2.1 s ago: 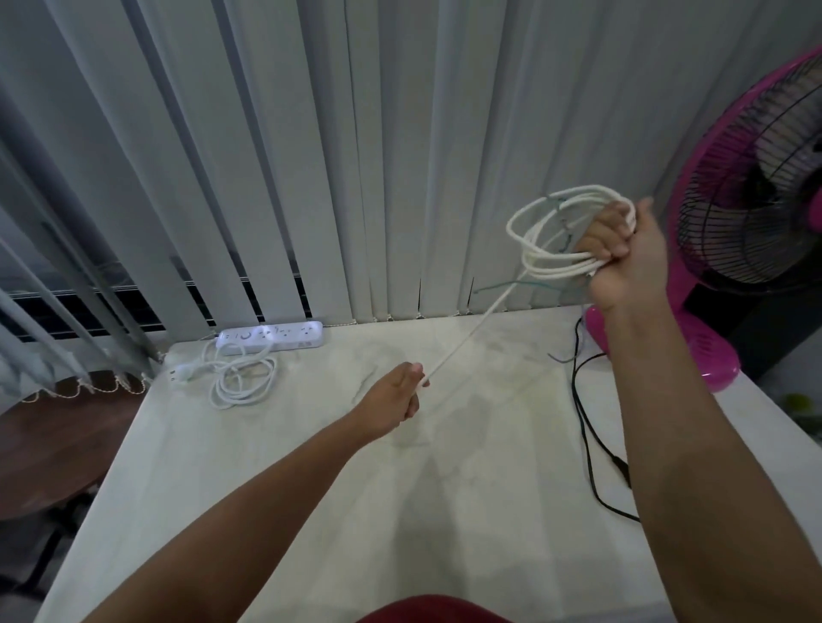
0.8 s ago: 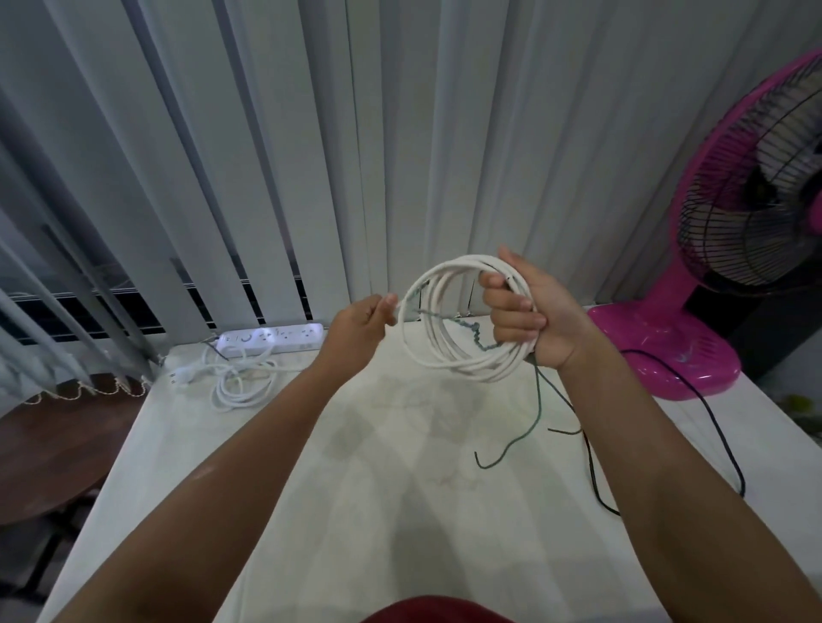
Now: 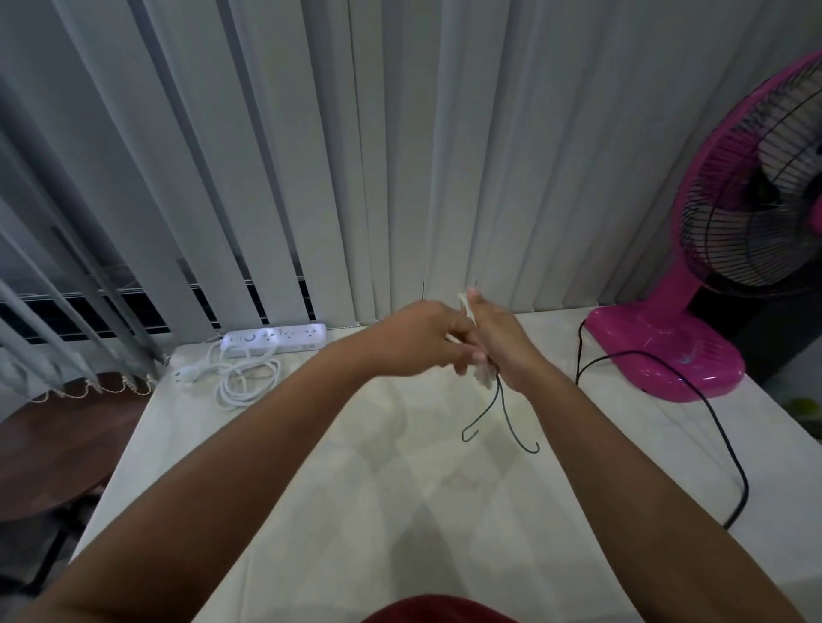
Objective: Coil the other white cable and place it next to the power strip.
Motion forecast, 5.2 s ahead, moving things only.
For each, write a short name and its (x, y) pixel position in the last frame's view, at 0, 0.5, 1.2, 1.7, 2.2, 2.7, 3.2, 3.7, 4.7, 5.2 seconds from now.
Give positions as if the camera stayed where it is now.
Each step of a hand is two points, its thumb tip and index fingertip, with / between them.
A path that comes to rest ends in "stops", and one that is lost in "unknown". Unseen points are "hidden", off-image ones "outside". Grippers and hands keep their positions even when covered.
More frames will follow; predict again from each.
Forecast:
white cable with bare wire ends: (479, 353) (442, 393) (471, 395) (461, 394) (444, 387) (417, 370) (390, 357) (401, 365) (398, 347) (397, 348)
left hand: (483, 354)/(481, 357) (432, 329)/(432, 331) (448, 359)/(441, 355) (436, 355)/(442, 343) (428, 327)/(445, 323) (385, 315)/(394, 336) (343, 311)/(356, 327) (378, 337)/(369, 350) (381, 343)/(370, 325) (379, 348)/(369, 330)
right hand: (471, 286)/(456, 320) (438, 316)/(438, 367) (444, 322)/(465, 370) (447, 316)/(468, 359) (444, 312)/(461, 351) (443, 338)/(432, 361) (427, 338)/(407, 349) (421, 343)/(431, 341) (418, 328)/(429, 319) (407, 343)/(420, 325)

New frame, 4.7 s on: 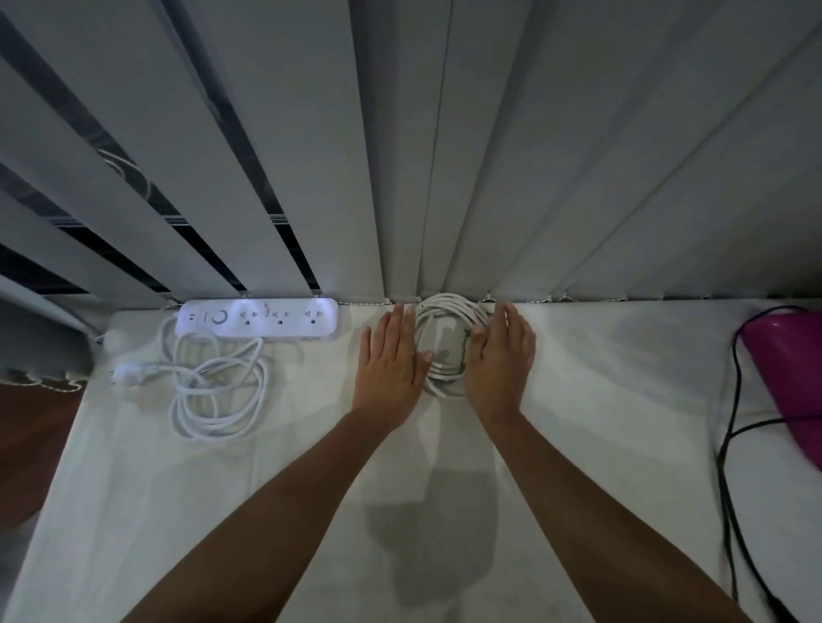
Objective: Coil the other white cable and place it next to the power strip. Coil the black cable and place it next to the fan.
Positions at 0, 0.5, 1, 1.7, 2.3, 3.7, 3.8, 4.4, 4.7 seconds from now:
black fan cable with plug: (730, 469) (730, 469) (730, 469) (667, 450) (634, 455) (517, 398) (525, 393) (549, 385) (554, 387)
left hand: (424, 350)/(406, 311) (419, 353)/(403, 316) (492, 388)/(486, 351) (729, 567)/(767, 539) (796, 520)/(806, 512) (794, 539)/(778, 552) (818, 559)/(801, 568) outside outside
right hand: (483, 328)/(501, 309) (463, 348)/(485, 317) (565, 439)/(557, 413) outside/(756, 582) outside outside/(793, 500) outside/(788, 506) outside outside

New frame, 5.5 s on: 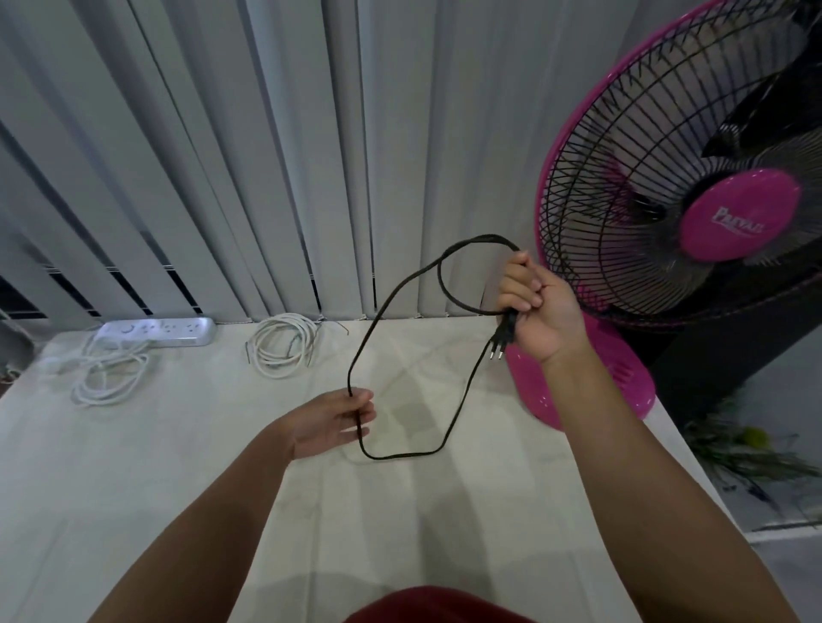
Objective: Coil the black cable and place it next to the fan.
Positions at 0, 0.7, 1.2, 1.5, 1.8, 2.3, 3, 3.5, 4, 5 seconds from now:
black fan cable with plug: (430, 334) (463, 347) (446, 379) (465, 360) (499, 323) (512, 310) (481, 346) (485, 292) (482, 303) (471, 318)
left hand: (368, 398)/(373, 398) (432, 382)/(441, 385) (435, 333)/(408, 331) (458, 293)/(442, 345) (458, 318)/(468, 365) (460, 368)/(489, 368) (457, 308)/(461, 307) (460, 277)/(482, 298) (464, 290)/(474, 302) (444, 323)/(443, 326)
right hand: (517, 257)/(519, 260) (457, 307)/(453, 328) (451, 337)/(446, 363) (495, 313)/(495, 330) (543, 300)/(541, 306) (489, 304)/(494, 316) (483, 303)/(479, 331) (515, 272)/(505, 281) (497, 289)/(493, 302) (494, 320)/(499, 313)

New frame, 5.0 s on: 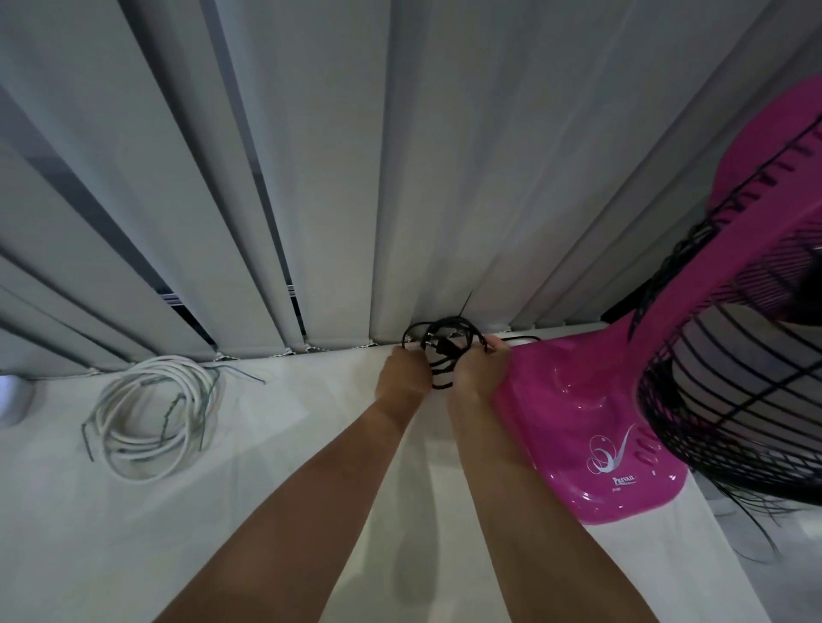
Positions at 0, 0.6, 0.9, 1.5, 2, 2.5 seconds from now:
left hand: (407, 357)/(404, 354) (424, 340)/(439, 360) (439, 357)/(430, 371) (430, 353)/(438, 368) (394, 375)/(387, 390) (430, 378)/(431, 337)
right hand: (477, 353)/(482, 339) (475, 342)/(478, 329) (474, 341)/(475, 327) (454, 377)/(470, 346) (456, 370)/(468, 339) (454, 385)/(462, 348)

